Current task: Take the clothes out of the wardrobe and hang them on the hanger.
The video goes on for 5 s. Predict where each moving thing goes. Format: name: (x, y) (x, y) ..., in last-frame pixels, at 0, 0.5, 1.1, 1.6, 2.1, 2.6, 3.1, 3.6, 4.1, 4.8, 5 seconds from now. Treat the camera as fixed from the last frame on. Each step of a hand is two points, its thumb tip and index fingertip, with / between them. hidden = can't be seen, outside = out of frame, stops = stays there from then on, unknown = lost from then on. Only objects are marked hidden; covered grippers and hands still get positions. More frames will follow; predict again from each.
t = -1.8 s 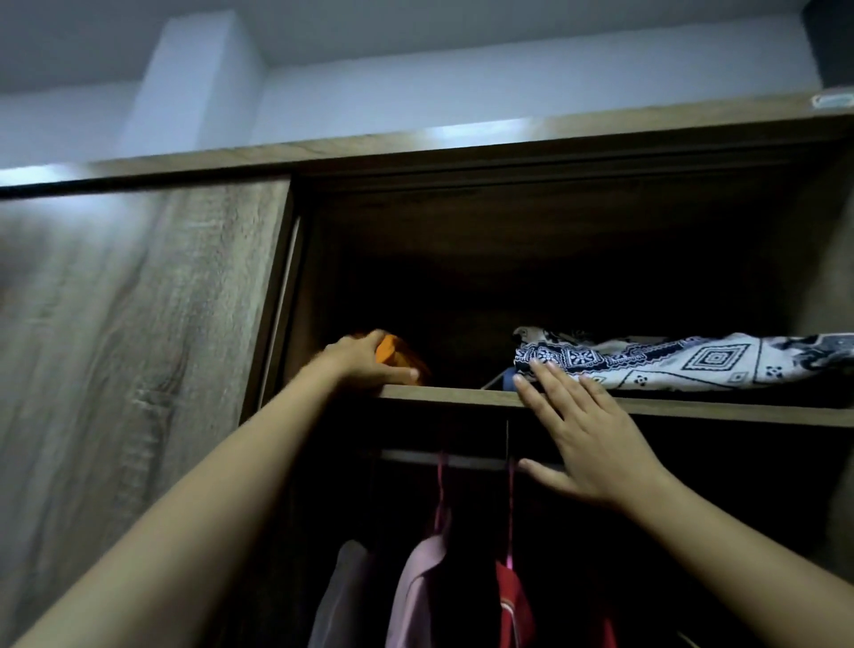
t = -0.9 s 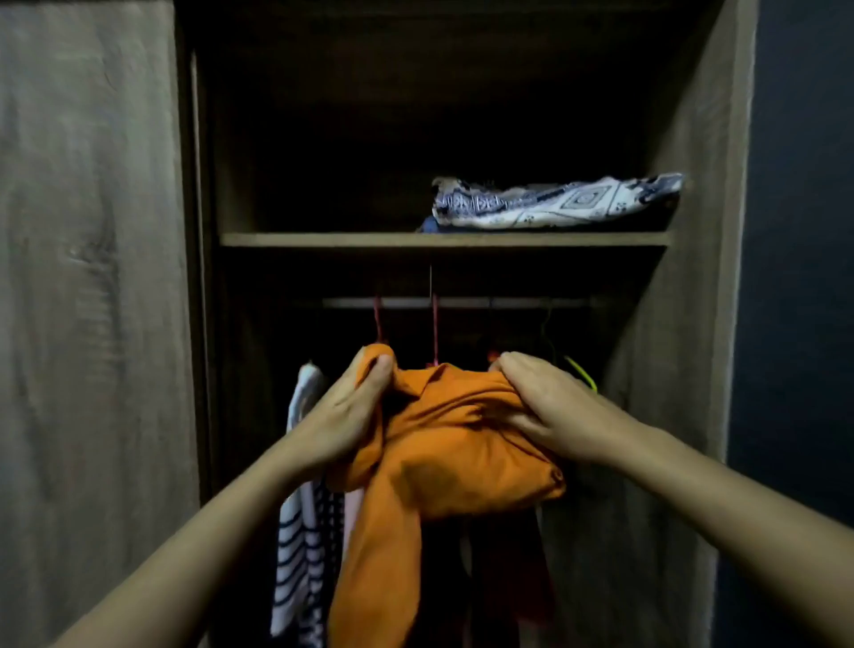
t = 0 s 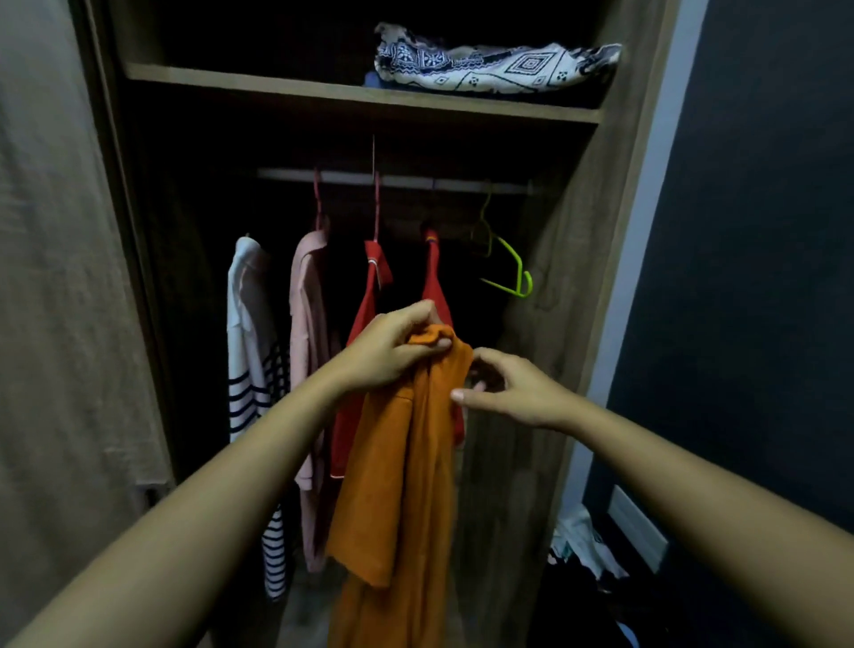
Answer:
orange T-shirt: (400, 488) (372, 501) (431, 522) (451, 489) (410, 494) (414, 513) (414, 484) (543, 445) (546, 434) (541, 420) (541, 431)
lime green plastic hanger: (510, 258) (510, 258) (510, 258) (510, 258) (510, 258) (510, 258) (510, 258) (510, 258) (528, 277) (473, 231) (476, 247)
left hand: (449, 344)/(443, 341) (351, 322)/(344, 300) (401, 370)/(389, 356) (446, 291)/(442, 319) (329, 239)/(336, 259) (307, 313)/(319, 337) (302, 320)/(309, 338) (477, 274)/(485, 271) (535, 257)/(518, 254) (486, 250)/(482, 230) (451, 279)/(460, 264)
right hand: (450, 394)/(449, 372) (404, 327)/(414, 336) (419, 285)/(436, 299) (481, 298)/(471, 307) (512, 410)/(514, 391) (511, 344)/(504, 344) (529, 336)/(506, 352) (554, 315)/(542, 310) (554, 311)/(544, 294) (551, 324)/(540, 299) (553, 318)/(537, 292)

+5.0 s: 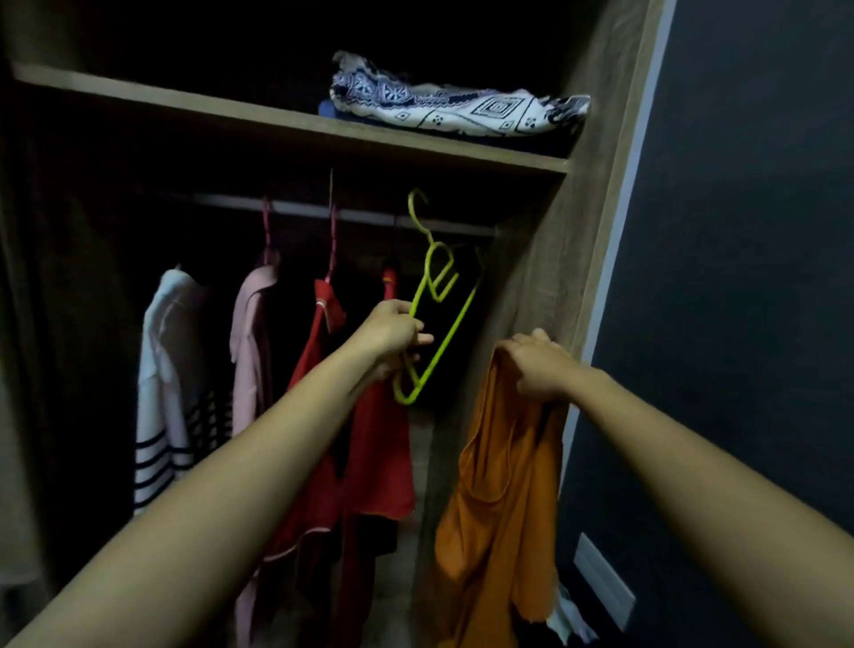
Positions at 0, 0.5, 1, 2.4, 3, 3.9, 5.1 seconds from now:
orange T-shirt: (504, 508) (481, 537) (493, 590) (387, 631) (323, 625) (371, 608) (464, 407)
lime green plastic hanger: (435, 297) (311, 391) (423, 404) (410, 436) (325, 425) (453, 384) (446, 241)
left hand: (408, 331)/(417, 314) (213, 402)/(236, 406) (317, 397)/(323, 380) (296, 423)/(299, 381) (214, 407)/(225, 404) (428, 421)/(407, 425) (396, 309)/(403, 297)
right hand: (519, 377)/(502, 346) (510, 375)/(490, 335) (449, 360)/(458, 344) (499, 425)/(486, 407) (498, 441)/(478, 454) (431, 393)/(421, 379) (450, 258)/(440, 268)

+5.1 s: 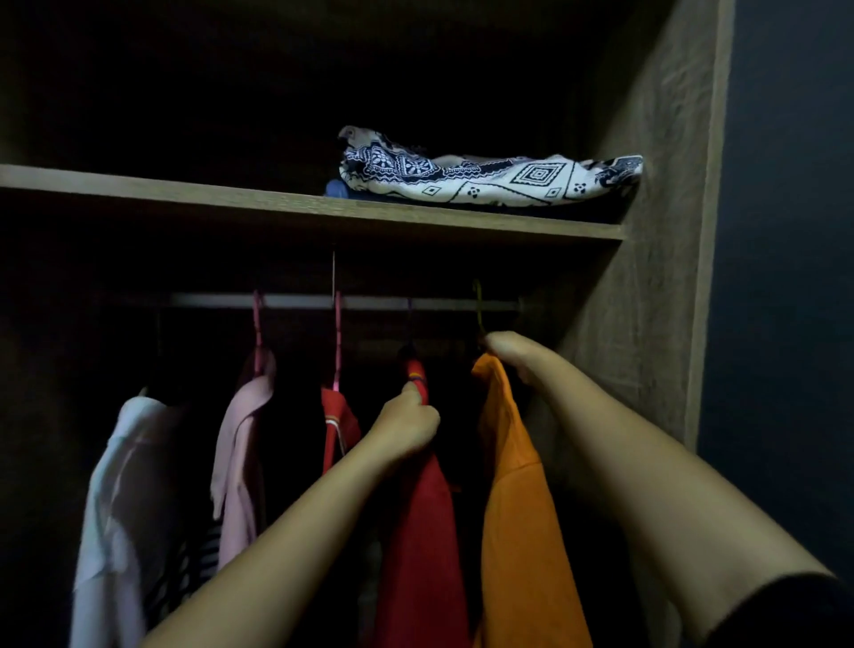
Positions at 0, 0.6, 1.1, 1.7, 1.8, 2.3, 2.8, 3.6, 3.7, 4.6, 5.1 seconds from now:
orange T-shirt: (523, 534) (506, 511) (503, 552) (528, 561) (528, 561) (528, 561) (528, 561) (528, 561) (528, 561) (528, 561) hidden
lime green plastic hanger: (480, 327) (460, 340) (459, 358) (495, 359) (495, 359) (495, 359) hidden hidden hidden hidden hidden
wooden sliding wardrobe door: outside outside outside outside outside outside outside outside outside (220, 596) (325, 594)
left hand: (428, 416)/(430, 397) (418, 416)/(422, 399) (399, 405)/(391, 405) (449, 445)/(416, 399) (453, 469)/(423, 421) outside/(335, 569) outside outside outside outside outside/(598, 623)
right hand: (479, 343)/(471, 357) (471, 372)/(466, 378) (479, 390)/(494, 397) (528, 459)/(547, 409) (537, 495)/(550, 434) outside outside outside outside outside outside

